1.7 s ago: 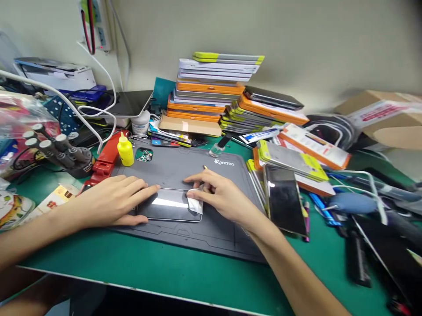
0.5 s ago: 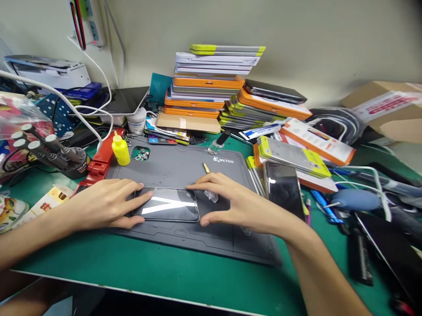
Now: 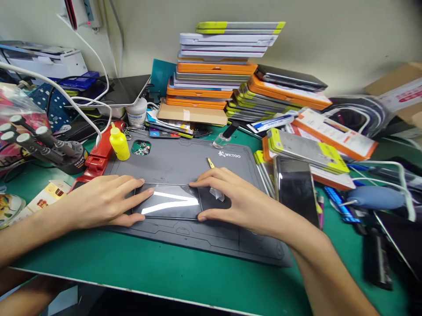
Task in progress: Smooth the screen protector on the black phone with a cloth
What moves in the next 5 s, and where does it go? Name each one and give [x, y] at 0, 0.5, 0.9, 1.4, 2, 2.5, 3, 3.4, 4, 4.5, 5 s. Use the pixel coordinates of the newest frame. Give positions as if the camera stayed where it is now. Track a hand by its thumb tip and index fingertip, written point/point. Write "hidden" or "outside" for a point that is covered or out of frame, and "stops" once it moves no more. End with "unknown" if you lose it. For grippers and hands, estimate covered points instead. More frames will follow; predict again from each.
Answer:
left hand: [143, 212]/[151, 190] [142, 213]/[150, 191] [143, 213]/[151, 188] [142, 212]/[150, 187] [143, 213]/[152, 187] [143, 212]/[153, 186] [142, 212]/[153, 185] [143, 212]/[155, 181] [144, 214]/[162, 180] [145, 216]/[154, 183] [145, 215]/[155, 184]

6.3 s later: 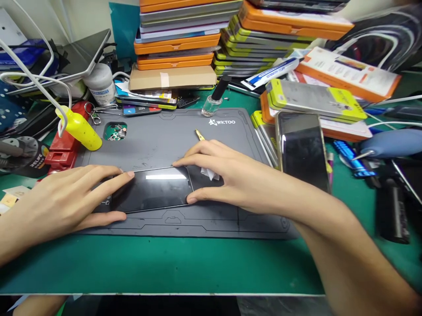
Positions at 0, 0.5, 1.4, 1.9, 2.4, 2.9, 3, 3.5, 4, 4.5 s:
left hand: [119, 211]/[130, 174] [121, 214]/[135, 171] [125, 214]/[138, 168] [125, 213]/[133, 171] [124, 217]/[137, 170] [124, 211]/[138, 169] [123, 214]/[138, 170] [125, 215]/[139, 168] [126, 214]/[141, 169] [123, 209]/[132, 170]
right hand: [183, 202]/[172, 170] [182, 188]/[174, 171] [180, 172]/[175, 172] [178, 167]/[176, 171] [176, 163]/[172, 157] [172, 185]/[168, 162] [172, 184]/[168, 165] [179, 167]/[171, 162] [175, 166]/[174, 165] [172, 179]/[174, 167]

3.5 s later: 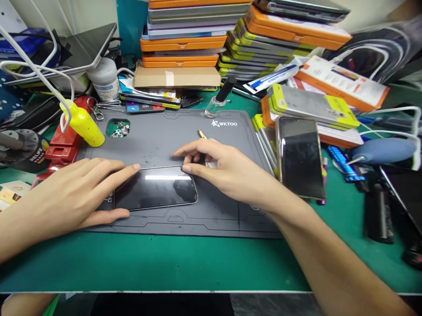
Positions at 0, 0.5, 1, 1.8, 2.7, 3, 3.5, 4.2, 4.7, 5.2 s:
left hand: [128, 212]/[144, 165] [129, 211]/[145, 166] [126, 207]/[136, 167] [126, 209]/[142, 164] [127, 210]/[133, 163] [126, 209]/[135, 165] [127, 209]/[137, 168] [119, 210]/[137, 165] [125, 211]/[135, 162] [126, 212]/[135, 164]
right hand: [183, 165]/[174, 160] [179, 164]/[178, 163] [176, 177]/[177, 165] [186, 197]/[171, 166] [177, 200]/[167, 167] [175, 202]/[167, 167] [169, 202]/[165, 167] [164, 203]/[157, 171] [155, 201]/[152, 167] [152, 191]/[147, 170]

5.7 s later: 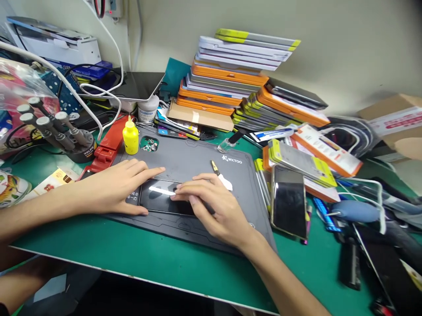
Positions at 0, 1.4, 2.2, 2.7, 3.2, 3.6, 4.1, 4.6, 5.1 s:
left hand: [146, 210]/[164, 171] [147, 208]/[164, 170] [147, 211]/[151, 176] [148, 213]/[140, 180] [147, 212]/[141, 180] [147, 213]/[140, 181] [148, 213]/[141, 180] stops
right hand: [191, 194]/[177, 195] [187, 200]/[173, 202] [180, 208]/[164, 197] [175, 206]/[172, 189] [174, 204]/[170, 191] stops

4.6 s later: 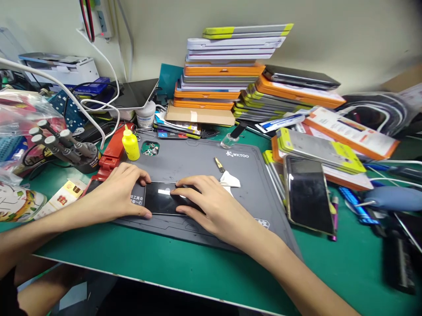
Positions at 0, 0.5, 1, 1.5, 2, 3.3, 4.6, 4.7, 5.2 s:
left hand: [153, 217]/[147, 187] [156, 214]/[148, 187] [155, 214]/[147, 188] [155, 214]/[145, 188] [154, 214]/[146, 187] [151, 213]/[147, 184] [142, 162]/[150, 168] stops
right hand: [178, 205]/[173, 195] [178, 206]/[172, 194] [178, 206]/[171, 195] [177, 206]/[172, 196] [178, 206]/[172, 195] [159, 232]/[156, 198] [153, 223]/[153, 190] [152, 224]/[152, 189] [149, 214]/[150, 187]

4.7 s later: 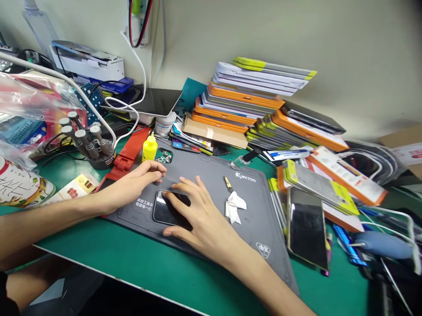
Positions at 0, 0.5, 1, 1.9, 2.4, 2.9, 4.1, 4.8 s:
black phone with screen protector: [182, 211] [183, 211] [183, 207] [185, 208] [187, 209] [187, 209] [186, 191] [175, 194]
small white cloth: [234, 205] [234, 205] [234, 205] [222, 221] [222, 230] [224, 214] [221, 201] [205, 200]
left hand: [162, 170]/[165, 173] [163, 170]/[165, 174] [169, 195]/[169, 175] [166, 203]/[172, 177] [167, 204]/[173, 179] [168, 201]/[173, 179] [171, 186]/[167, 184] [168, 195]/[168, 186]
right hand: [161, 231]/[163, 195] [160, 221]/[162, 193] [235, 175]/[224, 175] [216, 218]/[225, 220] [216, 224]/[225, 226] [221, 207]/[229, 212] [225, 200]/[223, 205] [211, 203]/[214, 212]

